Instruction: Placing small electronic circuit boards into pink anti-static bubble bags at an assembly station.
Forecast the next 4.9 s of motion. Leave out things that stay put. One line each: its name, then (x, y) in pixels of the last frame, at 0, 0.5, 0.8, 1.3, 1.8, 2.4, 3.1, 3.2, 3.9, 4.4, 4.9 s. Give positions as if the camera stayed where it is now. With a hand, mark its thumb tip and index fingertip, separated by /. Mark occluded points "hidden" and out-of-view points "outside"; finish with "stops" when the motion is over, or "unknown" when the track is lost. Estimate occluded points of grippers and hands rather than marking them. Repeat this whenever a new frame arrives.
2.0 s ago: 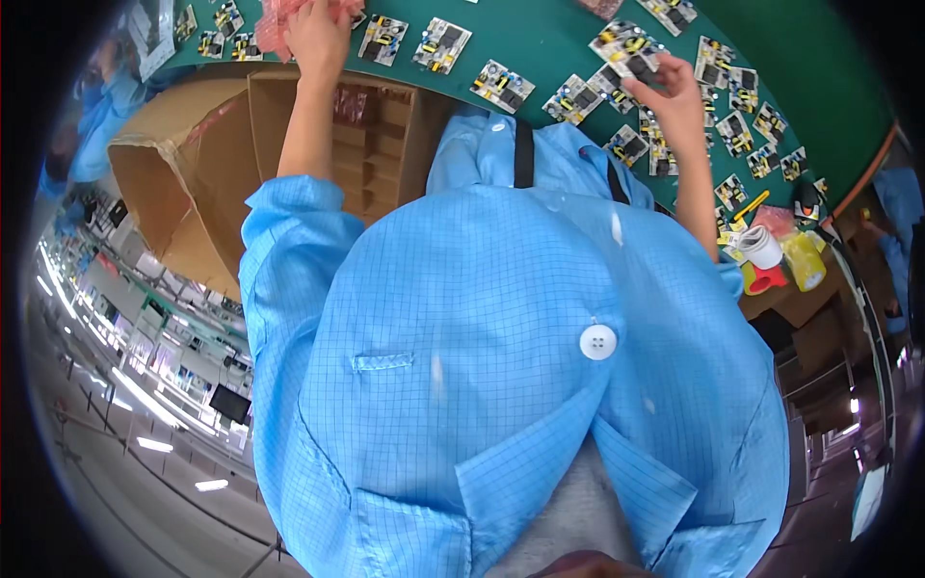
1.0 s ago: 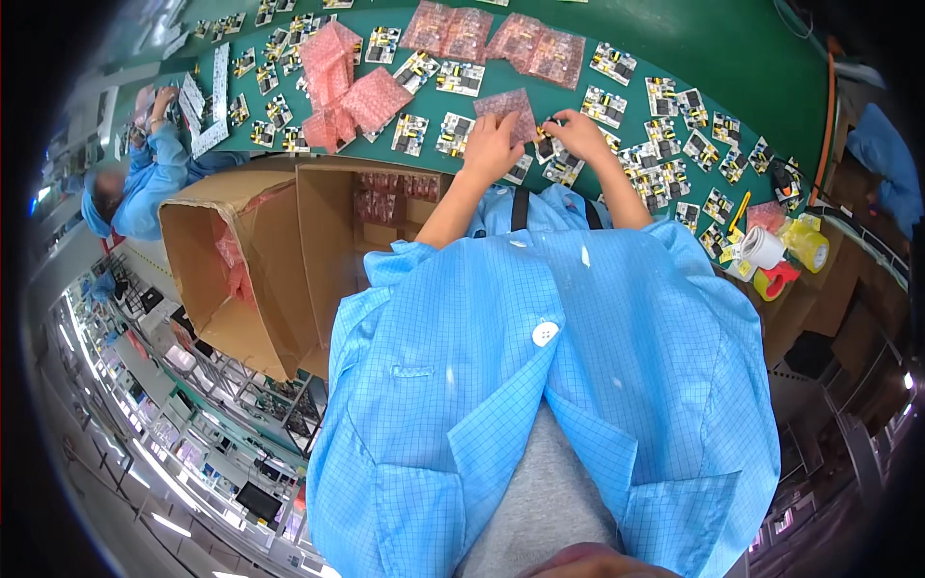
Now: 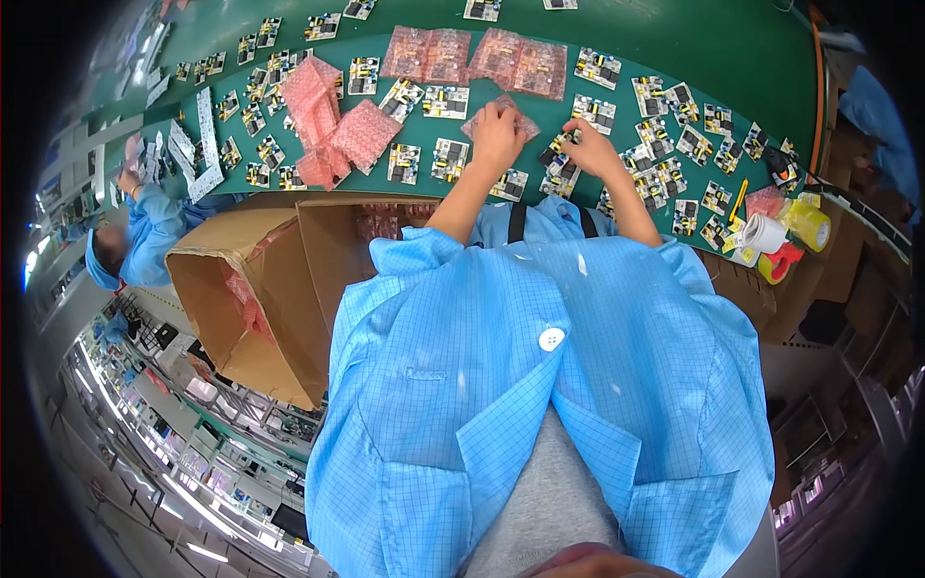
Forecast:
small circuit board: (558, 149) (553, 147) (555, 146) (546, 121) (545, 132) (544, 135) (538, 137) (535, 141) (506, 157) (525, 140) (512, 72)
pink bubble bag: (500, 123) (495, 129) (492, 129) (494, 135) (496, 134) (507, 133) (516, 137) (520, 141) (495, 154) (520, 135) (508, 75)
left hand: (518, 130)/(517, 118) (517, 132)/(514, 130) (514, 135)/(511, 133) (511, 138)/(509, 135) (514, 140)/(511, 137) (520, 144)/(519, 138) (525, 144)/(524, 137) (530, 145)/(529, 138) (505, 152)/(508, 147) (505, 118)/(494, 112) (495, 84)/(486, 81)
right hand: (562, 146)/(567, 127) (563, 148)/(569, 136) (565, 155)/(568, 142) (553, 140)/(563, 122) (555, 148)/(561, 132) (559, 147)/(563, 130) (547, 152)/(550, 137) (545, 156)/(553, 139) (517, 167)/(531, 141) (540, 151)/(543, 121) (614, 16)/(642, 7)

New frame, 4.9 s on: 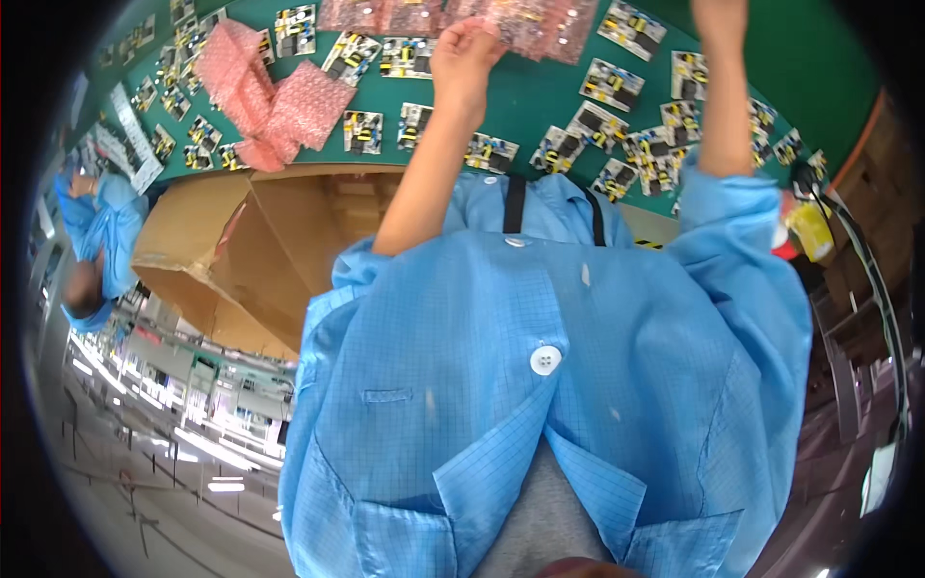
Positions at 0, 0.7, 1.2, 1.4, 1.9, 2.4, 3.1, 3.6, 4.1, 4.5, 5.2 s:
small circuit board: hidden (676, 90) (563, 120) (573, 109) (570, 100) (567, 107) (558, 115) (561, 115) (537, 119) (528, 128) (410, 14)
pink bubble bag: (311, 104) (324, 85) (425, 67) (462, 78) (466, 68) (498, 90) (502, 98) (520, 109) (514, 119) (518, 120) (406, 15)
left hand: (493, 31)/(480, 23) (345, 102)/(331, 95) (436, 99)/(440, 99) (477, 127)/(488, 127) (505, 79)/(496, 71) (524, 92)/(521, 82) (516, 99)/(515, 95) (522, 105)/(524, 99) (519, 112)/(521, 107) (526, 124)/(528, 115) (404, 13)/(384, 2)
right hand: outside (674, 73)/(682, 54) (559, 99)/(575, 91) (568, 89)/(587, 85) (579, 90)/(585, 83) (570, 114)/(581, 96) (563, 128)/(570, 105) (564, 124)/(581, 102) (547, 130)/(583, 98) (544, 124)/(575, 98) (558, 72)/(581, 46)

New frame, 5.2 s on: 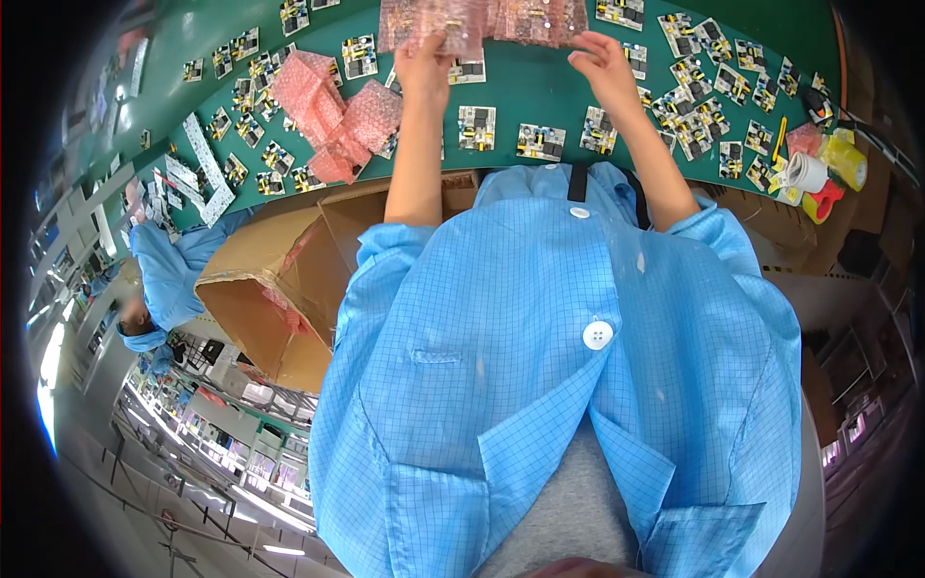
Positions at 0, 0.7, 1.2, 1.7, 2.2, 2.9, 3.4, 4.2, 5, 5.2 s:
small circuit board: hidden hidden outside (606, 69) (589, 83) (587, 94) (575, 87) (545, 83) (552, 90) (562, 84)
pink bubble bag: (303, 84) (303, 84) (303, 73) (359, 55) (500, 82) (506, 79) (504, 78) (494, 79) (499, 83) (504, 83)
left hand: (440, 33)/(421, 31) (392, 33)/(364, 31) (326, 84)/(289, 84) (387, 71)/(378, 79) (532, 98)/(529, 80) (522, 81)/(517, 70) (515, 85)/(509, 80) (511, 89)/(507, 86) (526, 95)/(522, 90) (535, 96)/(532, 91)
right hand: (570, 55)/(581, 34) (591, 3)/outside outside (588, 75)/(612, 48) (575, 77)/(602, 64) (591, 103)/(601, 91) (586, 104)/(592, 88) (559, 96)/(562, 81) (572, 104)/(572, 87) (582, 98)/(582, 81)

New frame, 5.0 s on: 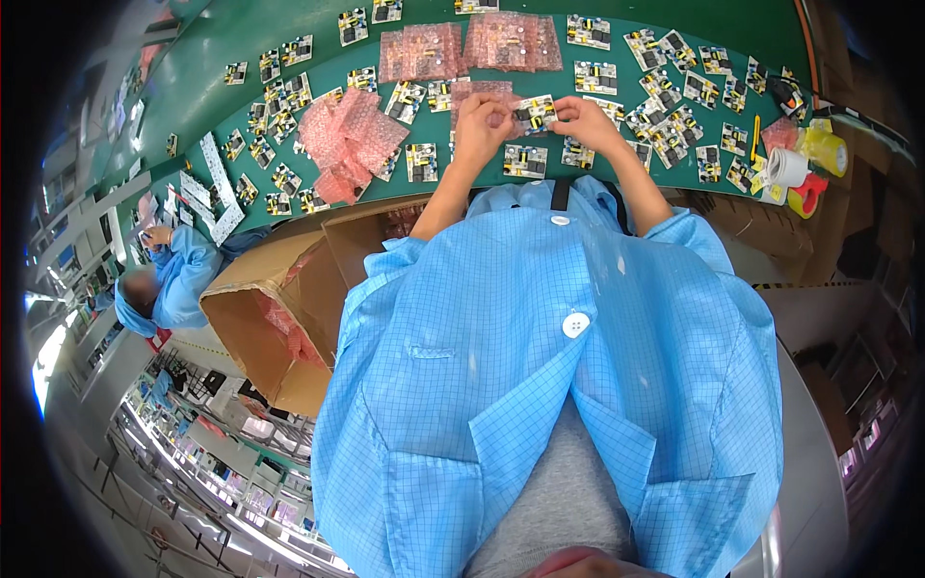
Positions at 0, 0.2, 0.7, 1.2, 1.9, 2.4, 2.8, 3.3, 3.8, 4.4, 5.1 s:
small circuit board: (533, 114) (542, 108) (537, 110) (520, 117) (516, 113) (494, 130) (496, 143) (488, 124) (498, 108) (456, 63) (426, 46)
pink bubble bag: (483, 107) (486, 107) (490, 111) (485, 111) (482, 111) (464, 135) (483, 155) (480, 125) (492, 109) (452, 65) (426, 46)
left hand: (508, 119)/(505, 114) (516, 119)/(513, 114) (514, 123)/(512, 118) (503, 126)/(501, 121) (498, 125)/(496, 118) (422, 108)/(437, 93) (494, 138)/(507, 127) (467, 109)/(504, 99) (456, 98)/(483, 91) (456, 73)/(447, 57) (450, 62)/(401, 45)
right hand: (552, 125)/(551, 110) (560, 118)/(560, 104) (554, 120)/(557, 112) (535, 126)/(541, 114) (531, 127)/(536, 114) (526, 136)/(519, 118) (529, 149)/(517, 129) (520, 133)/(516, 108) (531, 118)/(533, 104) (527, 81)/(532, 62) (498, 54)/(555, 38)

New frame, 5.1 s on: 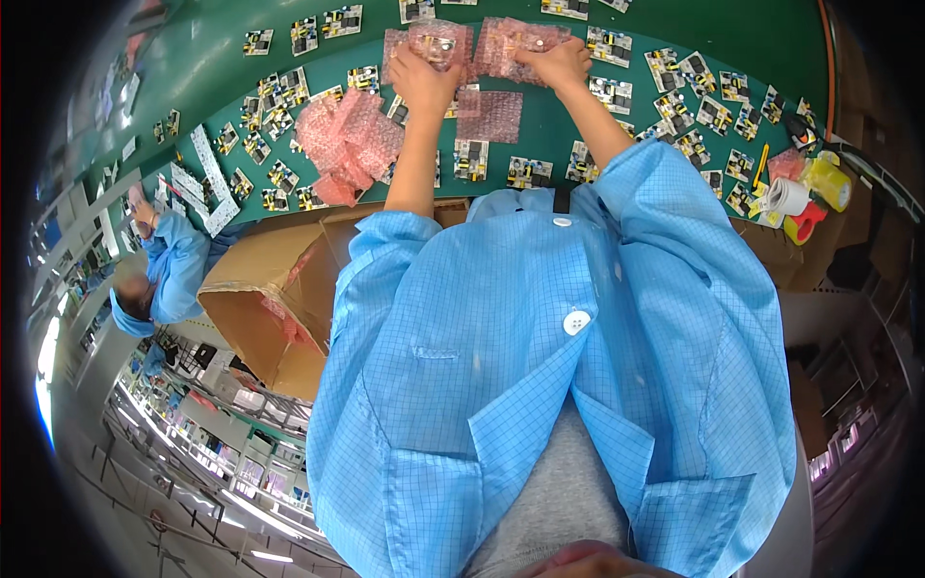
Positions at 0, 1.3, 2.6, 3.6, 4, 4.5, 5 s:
small circuit board: (435, 46) (513, 27) (495, 38) hidden hidden hidden hidden
pink bubble bag: (435, 46) (513, 27) (494, 41) hidden hidden hidden hidden
left hand: (460, 65)/(409, 43) (530, 48)/(492, 23) (461, 132)/(447, 114) (703, 255)/(707, 253) (716, 288)/(719, 286) (735, 267)/(736, 265) (729, 257)/(724, 252)
right hand: (511, 58)/(572, 44) (551, 57)/(573, 53) (547, 113)/(572, 103) (665, 249)/(660, 252) (679, 277)/(675, 274) (714, 275)/(709, 273) (727, 248)/(725, 245)

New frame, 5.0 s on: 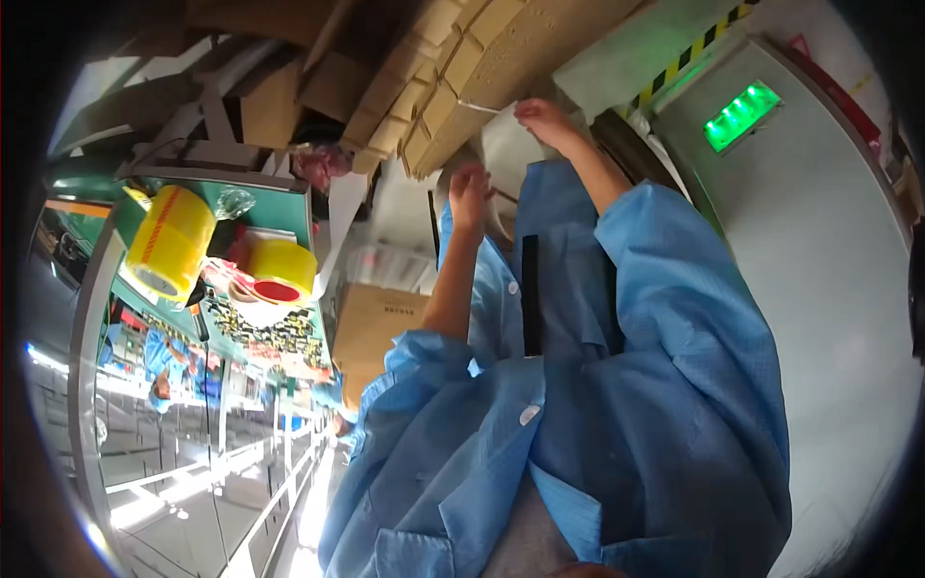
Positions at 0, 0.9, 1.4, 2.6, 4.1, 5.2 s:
white tying string: (488, 108) (460, 99) (458, 97) (462, 100) hidden hidden
left hand: (481, 176)/(479, 169) (468, 112)/(473, 110) (468, 115)/(468, 107) (468, 110)/(470, 112) outside outside
right hand: (512, 118)/(511, 111) (483, 117)/(482, 112) (480, 120)/(483, 106) (471, 108)/(480, 107) outside outside

